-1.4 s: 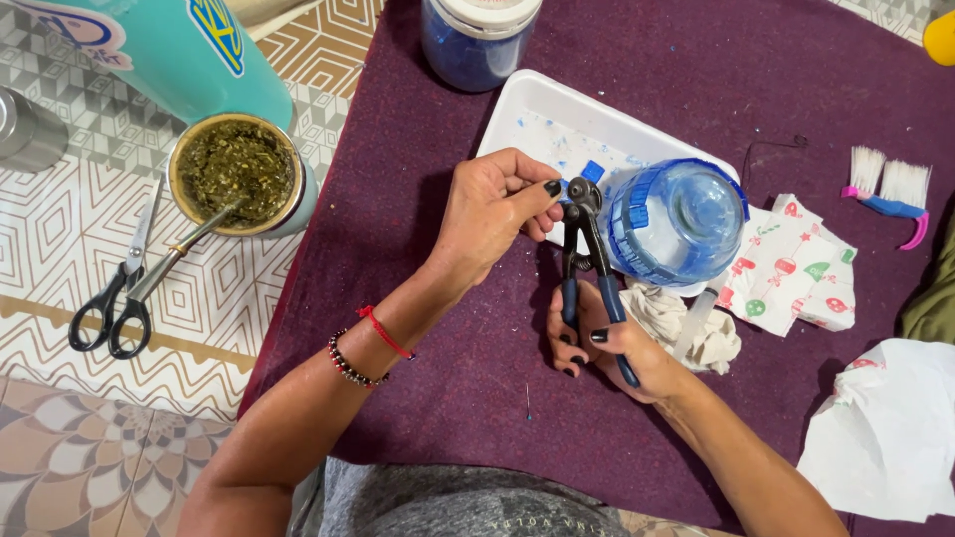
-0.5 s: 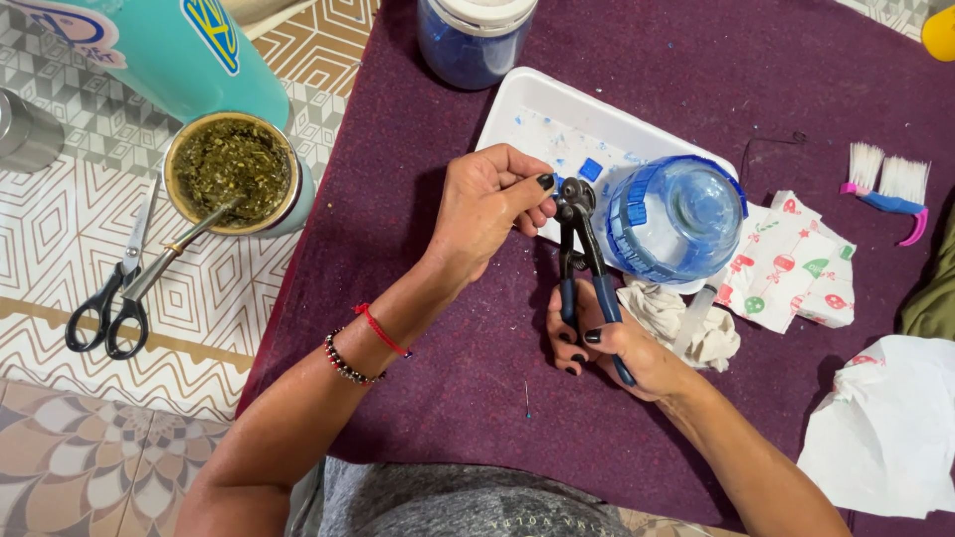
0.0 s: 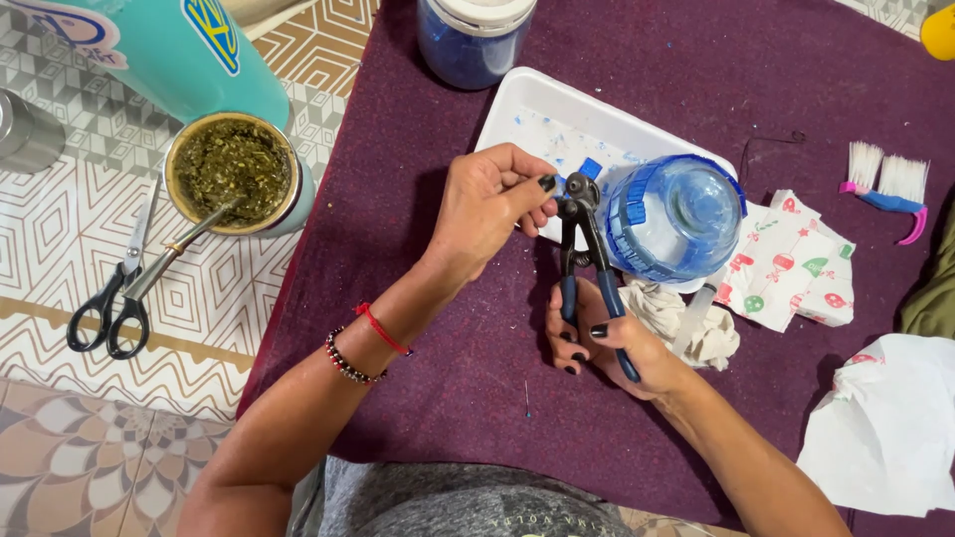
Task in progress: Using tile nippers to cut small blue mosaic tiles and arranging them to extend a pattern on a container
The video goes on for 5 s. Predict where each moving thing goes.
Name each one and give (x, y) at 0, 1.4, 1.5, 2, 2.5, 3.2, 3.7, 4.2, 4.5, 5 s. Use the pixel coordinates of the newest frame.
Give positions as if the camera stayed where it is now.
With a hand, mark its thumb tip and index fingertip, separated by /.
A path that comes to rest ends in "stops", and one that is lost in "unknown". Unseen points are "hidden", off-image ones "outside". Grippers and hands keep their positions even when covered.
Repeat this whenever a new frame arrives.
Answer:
small blue mosaic tile: (560, 183) (551, 143) (548, 138) (550, 161) (561, 161) (562, 170) (557, 169) (560, 172) (556, 172) (561, 184)
left hand: (551, 187)/(555, 179) (526, 155)/(549, 131) (525, 154)/(547, 130) (543, 163)/(545, 151) (557, 171)/(558, 154) (567, 182)/(562, 151) (559, 171)/(556, 160) (562, 185)/(551, 143) (560, 184)/(557, 169) (556, 185)/(554, 175)
right hand: (591, 338)/(545, 306) (596, 341)/(556, 298) (593, 342)/(559, 299) (598, 332)/(557, 292) (604, 325)/(556, 290) (602, 325)/(554, 290) (603, 327)/(557, 290) (603, 326)/(554, 290) (600, 331)/(552, 291) (601, 331)/(544, 295)

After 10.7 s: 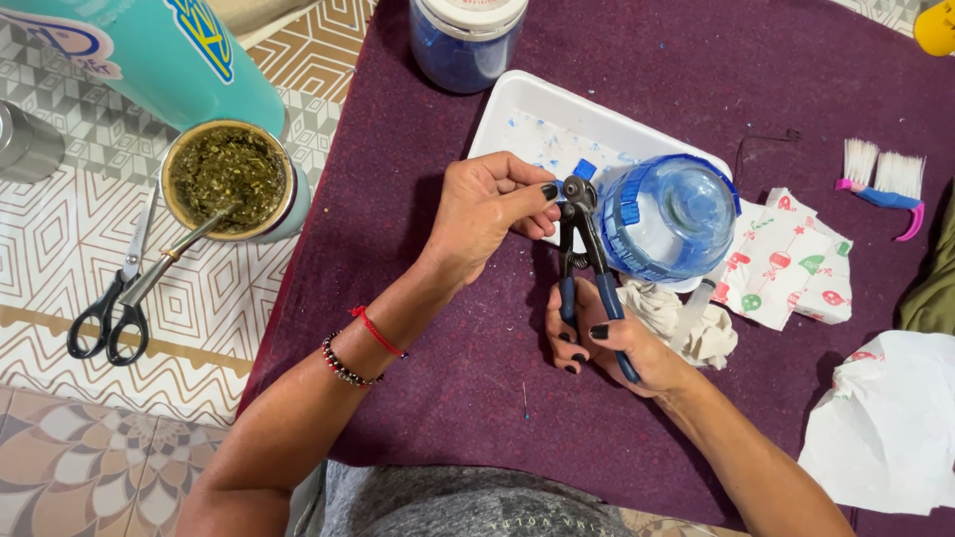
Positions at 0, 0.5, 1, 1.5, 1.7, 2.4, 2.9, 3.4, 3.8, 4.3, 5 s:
blue-handled tile nippers: (586, 248) (585, 247) (582, 246) (582, 248) (587, 248) (589, 248) (591, 249) (520, 296) (520, 306) stops
small blue mosaic tile: (558, 189) (557, 188) (554, 185) (554, 187) (558, 187) (562, 191) (542, 168) (524, 148) (587, 215) (644, 234) (640, 239)
left hand: (555, 194)/(554, 182) (553, 190)/(552, 181) (550, 188)/(548, 179) (549, 187)/(548, 178) (552, 188)/(551, 178) (555, 193)/(558, 180) (533, 167)/(539, 155) (528, 157)/(524, 139) (579, 213)/(595, 207) (632, 223)/(649, 220) (631, 224)/(643, 185)
right hand: (590, 337)/(541, 305) (583, 334)/(538, 301) (581, 336)/(542, 309) (582, 334)/(541, 308) (593, 333)/(541, 301) (590, 334)/(537, 299) (584, 341)/(547, 288) (529, 345)/(537, 284) (511, 362)/(537, 279) (653, 249)/(667, 243) (660, 240)/(656, 237)

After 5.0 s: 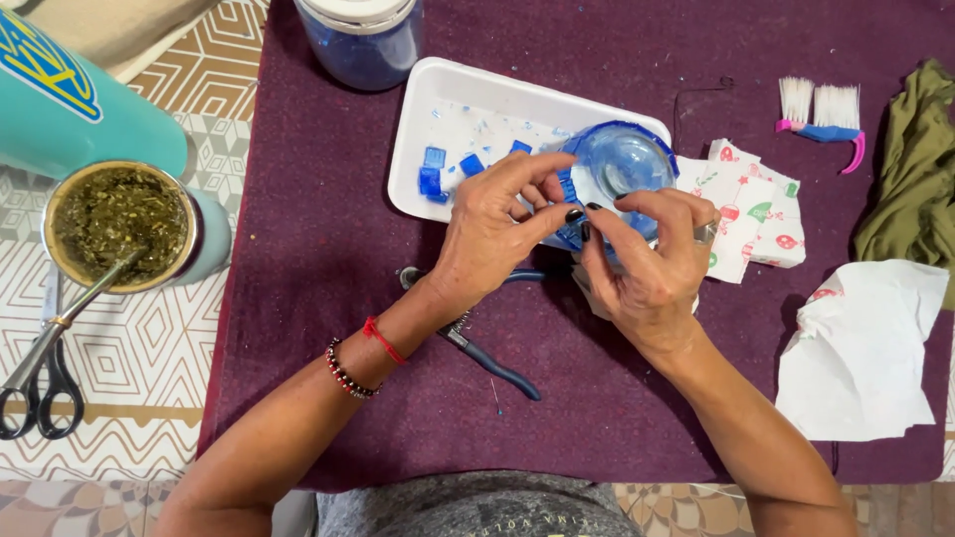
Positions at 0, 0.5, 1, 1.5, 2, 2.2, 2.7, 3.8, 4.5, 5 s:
glass jar with blue mosaic: (613, 182) (613, 182) (613, 182) (608, 187) (613, 186) (606, 180) (592, 198) stops
small blue mosaic tile: (579, 218) (565, 218) (569, 225) (521, 148) (537, 171) (522, 172) (525, 202) (587, 250) (569, 239) (580, 244)
left hand: (569, 203)/(573, 161) (549, 209)/(551, 158) (561, 233)/(565, 206) (523, 156)/(520, 149) (541, 177)/(538, 171) (529, 190)/(516, 176) (522, 209)/(526, 200) (546, 235)/(571, 188) (548, 237)/(567, 183) (559, 238)/(579, 192)
right hand: (598, 217)/(593, 214) (588, 212)/(586, 213) (589, 215)/(589, 215) (572, 246)/(677, 129) (568, 239)/(714, 125) (578, 245)/(723, 108) (575, 274)/(673, 108) (606, 246)/(605, 248) (595, 242)/(598, 234) (598, 249)/(599, 237)

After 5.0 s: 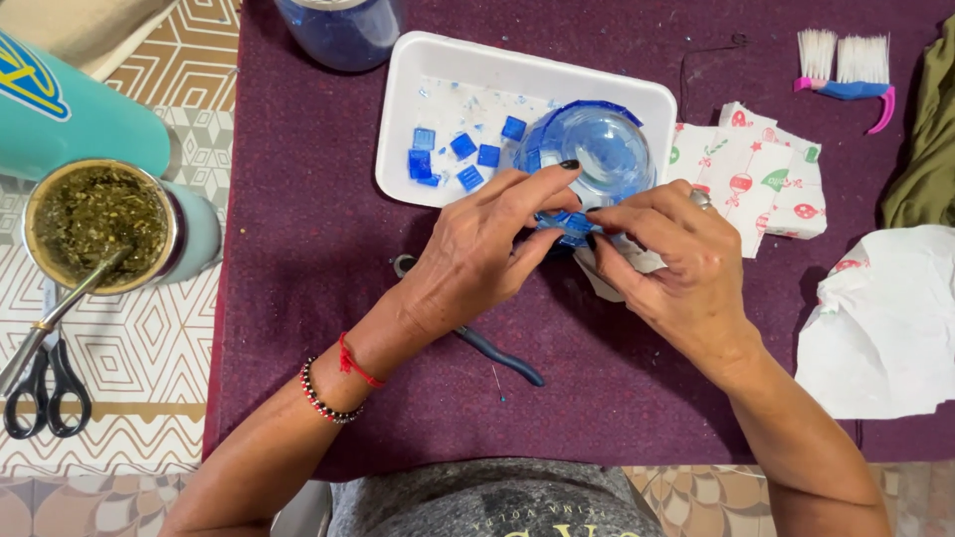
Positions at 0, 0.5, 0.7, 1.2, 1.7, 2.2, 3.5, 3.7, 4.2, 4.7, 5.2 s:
blue-handled tile nippers: (466, 333) (466, 333) (466, 333) (466, 333) (481, 336) (451, 312) (488, 236) stops
small blue mosaic tile: (575, 225) (577, 225) (577, 225) (581, 230) (503, 187) (431, 147) (465, 175) stops
left hand: (553, 219)/(568, 170) (562, 218)/(571, 170) (558, 215)/(574, 172) (561, 224)/(589, 193) (560, 223)/(601, 212) (435, 157)/(430, 141) (461, 186)/(464, 167) stops
right hand: (595, 230)/(595, 216) (590, 234)/(596, 210) (593, 234)/(603, 219) (598, 241)/(629, 244) (506, 376)/(518, 280) (508, 382)/(522, 266) (528, 336)/(490, 300) stops

